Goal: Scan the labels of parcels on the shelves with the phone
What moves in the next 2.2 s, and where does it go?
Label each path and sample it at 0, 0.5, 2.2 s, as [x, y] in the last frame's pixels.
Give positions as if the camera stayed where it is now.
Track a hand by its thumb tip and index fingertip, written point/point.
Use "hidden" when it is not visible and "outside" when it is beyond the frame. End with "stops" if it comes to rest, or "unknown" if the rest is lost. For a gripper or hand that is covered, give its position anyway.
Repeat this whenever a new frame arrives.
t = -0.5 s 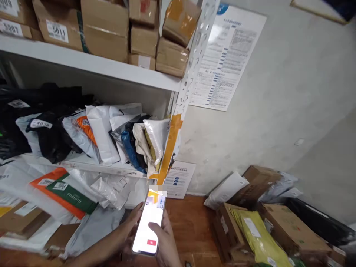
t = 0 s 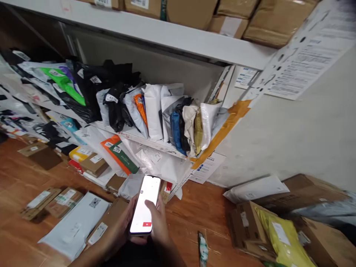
smartphone: [146, 205] [119, 213] [164, 210]
left hand: [137, 197]/[140, 190] [101, 210]/[118, 200] [153, 219]/[153, 198]
right hand: [147, 201]/[151, 188] [124, 212]/[125, 195] [175, 206]/[166, 196]

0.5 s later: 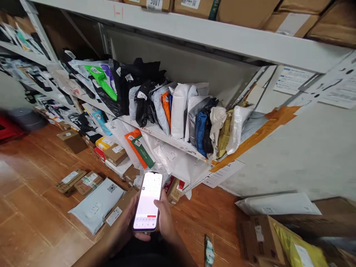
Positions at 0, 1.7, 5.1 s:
smartphone: [149, 201] [187, 207] [201, 113]
white plastic mailer: [179, 110] [179, 110] [196, 99]
left hand: [138, 196]/[144, 189] [179, 213]/[174, 193] [191, 112]/[190, 107]
right hand: [153, 201]/[152, 185] [200, 205]/[190, 193] [203, 104]/[196, 103]

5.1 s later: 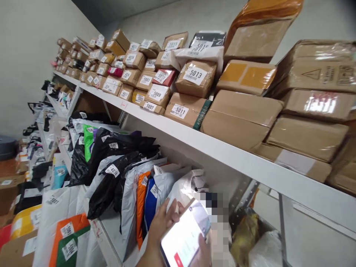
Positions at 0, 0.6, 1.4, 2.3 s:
smartphone: [185, 236] [196, 230] [195, 233] [174, 211]
white plastic mailer: [184, 193] [173, 203] [180, 196] [192, 188]
light gray plastic mailer: [164, 185] [166, 176] [166, 181] [166, 177]
left hand: [173, 215]/[174, 202] [166, 187]/[166, 183] [161, 208]/[167, 194] [165, 197]/[159, 202]
right hand: [189, 218]/[180, 208] [206, 224]/[200, 207] [199, 233]/[189, 207] [172, 202]/[171, 197]

